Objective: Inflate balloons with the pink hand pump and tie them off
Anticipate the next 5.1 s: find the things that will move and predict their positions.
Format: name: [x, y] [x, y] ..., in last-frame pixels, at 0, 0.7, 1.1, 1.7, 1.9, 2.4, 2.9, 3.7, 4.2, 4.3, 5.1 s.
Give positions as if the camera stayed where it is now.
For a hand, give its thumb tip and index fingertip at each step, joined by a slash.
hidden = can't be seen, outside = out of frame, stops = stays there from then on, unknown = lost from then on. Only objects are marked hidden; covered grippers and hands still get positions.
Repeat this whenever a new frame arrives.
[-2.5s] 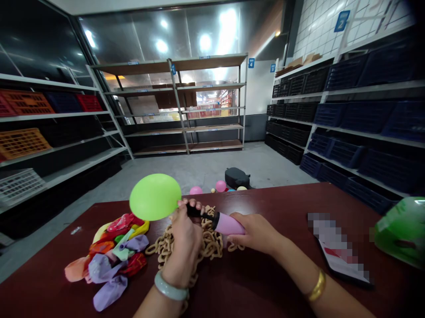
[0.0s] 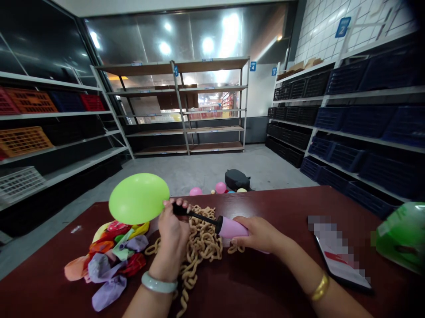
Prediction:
green balloon: [139, 198] [153, 199] [148, 197] [138, 199] [157, 199] [131, 201] [134, 199] [118, 202] [148, 199] [158, 197] [117, 194]
pink hand pump: [230, 228] [233, 227] [229, 228] [234, 227] [232, 229] [230, 231] [236, 229] [234, 231] [239, 228] [234, 229] [241, 228]
left hand: [169, 196]/[173, 203] [186, 202]/[190, 208] [179, 199]/[184, 205] [175, 201]/[182, 205] [192, 206]/[199, 210] [165, 199]/[171, 203] [172, 200]/[178, 205] [154, 196]/[162, 201] [186, 204]/[192, 208] [193, 206]/[200, 210] [158, 196]/[166, 201]
right hand: [232, 244]/[232, 228] [234, 242]/[236, 228] [230, 245]/[231, 230] [237, 244]/[237, 229] [232, 246]/[235, 232] [236, 244]/[232, 231] [241, 243]/[239, 229] [240, 244]/[237, 234] [243, 245]/[241, 234] [238, 247]/[238, 235] [248, 244]/[244, 233]

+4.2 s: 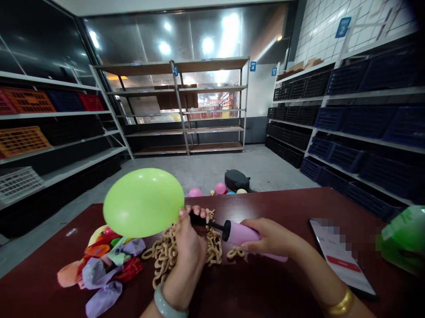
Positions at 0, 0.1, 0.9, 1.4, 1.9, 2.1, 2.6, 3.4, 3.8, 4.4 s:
green balloon: [143, 202] [154, 200] [111, 197] [152, 199] [104, 207] [115, 199] [154, 198] [150, 191] [168, 185] [222, 187]
pink hand pump: [238, 233] [233, 234] [240, 233] [228, 237] [233, 240] [243, 236] [235, 238] [243, 225] [257, 217] [275, 234]
left hand: [184, 207]/[190, 211] [191, 209]/[198, 213] [154, 199]/[163, 203] [191, 208]/[198, 213] [139, 203]/[152, 205] [156, 201]/[165, 205] [195, 209]/[201, 214] [180, 201]/[182, 204] [188, 201]/[189, 205] [241, 231]/[238, 244]
right hand: [242, 250]/[240, 238] [237, 252]/[237, 239] [248, 248]/[243, 237] [229, 253]/[232, 240] [239, 256]/[237, 242] [247, 253]/[245, 239] [235, 253]/[232, 234] [246, 237]/[233, 210] [263, 227]/[251, 207] [226, 230]/[226, 237]

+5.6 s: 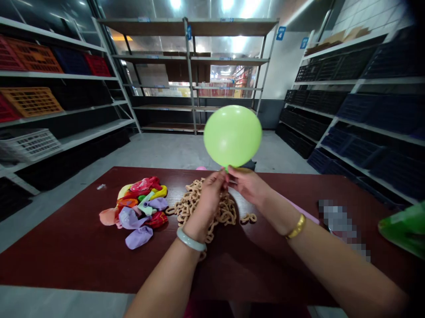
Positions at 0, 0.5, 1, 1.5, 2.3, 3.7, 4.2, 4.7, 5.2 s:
green balloon: [232, 136] [190, 146] [189, 132] [190, 144] [180, 135] hidden [222, 150] [269, 118] [217, 135]
short beige tie: hidden hidden hidden [231, 174] [224, 176] [220, 169] [222, 177] [235, 162] [242, 174]
left hand: [226, 172]/[227, 183] [195, 165]/[196, 170] [195, 163]/[198, 171] [195, 163]/[197, 171] [192, 161]/[195, 170] unknown

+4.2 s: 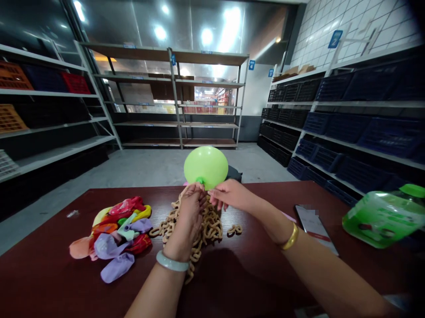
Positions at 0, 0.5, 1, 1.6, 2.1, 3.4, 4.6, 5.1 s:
green balloon: [206, 166] [240, 140] [199, 154] [217, 164] [218, 164] [227, 161] [225, 153] [219, 153]
short beige tie: [207, 192] [217, 177] [225, 187] [224, 201] stops
left hand: [206, 185]/[202, 190] [229, 177]/[225, 183] [219, 182]/[215, 190] [223, 193]/[225, 196] [228, 198]/[229, 200] stops

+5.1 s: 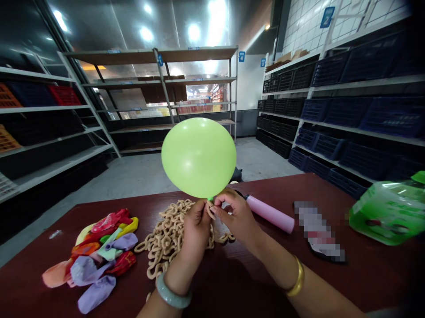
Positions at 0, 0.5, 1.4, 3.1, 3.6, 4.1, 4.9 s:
green balloon: [199, 157] [201, 158] [205, 165] [164, 174] hidden hidden hidden
yellow balloon: [131, 226] [131, 226] [131, 226] [131, 226] [131, 226] [154, 205] [210, 187]
short beige tie: [211, 211] [213, 210] [226, 201] hidden hidden hidden hidden
left hand: [212, 205]/[215, 210] [211, 203]/[215, 210] [221, 207]/[222, 216] [190, 206]/[199, 205] [168, 210]/[185, 206] [156, 205]/[158, 196] [202, 201]/[208, 204]
right hand: [212, 207]/[217, 209] [212, 204]/[216, 204] [226, 190]/[228, 198] unknown

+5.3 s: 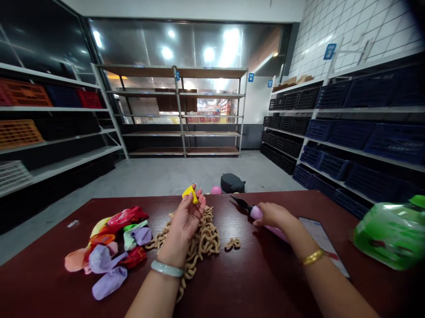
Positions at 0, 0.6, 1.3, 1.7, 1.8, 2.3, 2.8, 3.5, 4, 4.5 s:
pink hand pump: [257, 213] [237, 219] [237, 219] [239, 217] [239, 216] [238, 217] [238, 217] [236, 220] [223, 217] [231, 215]
yellow balloon: [191, 193] [184, 198] [191, 198] [196, 202] [196, 202] [195, 201] [189, 200] [194, 203] [177, 200] [136, 206]
left hand: [195, 195]/[195, 186] [192, 195]/[189, 186] [205, 196]/[199, 187] [213, 200]/[207, 191] [213, 200]/[205, 190] [211, 199]/[206, 189] [209, 198]/[198, 189] [209, 199]/[208, 195] [189, 195]/[190, 196] [161, 188]/[163, 191]
right hand: [257, 222]/[258, 212] [235, 227]/[232, 211] [235, 227]/[233, 211] [236, 226]/[234, 207] [235, 226]/[233, 208] [234, 225]/[233, 208] [234, 227]/[232, 208] [233, 230]/[233, 222] [230, 235]/[224, 207] [246, 228]/[234, 205]

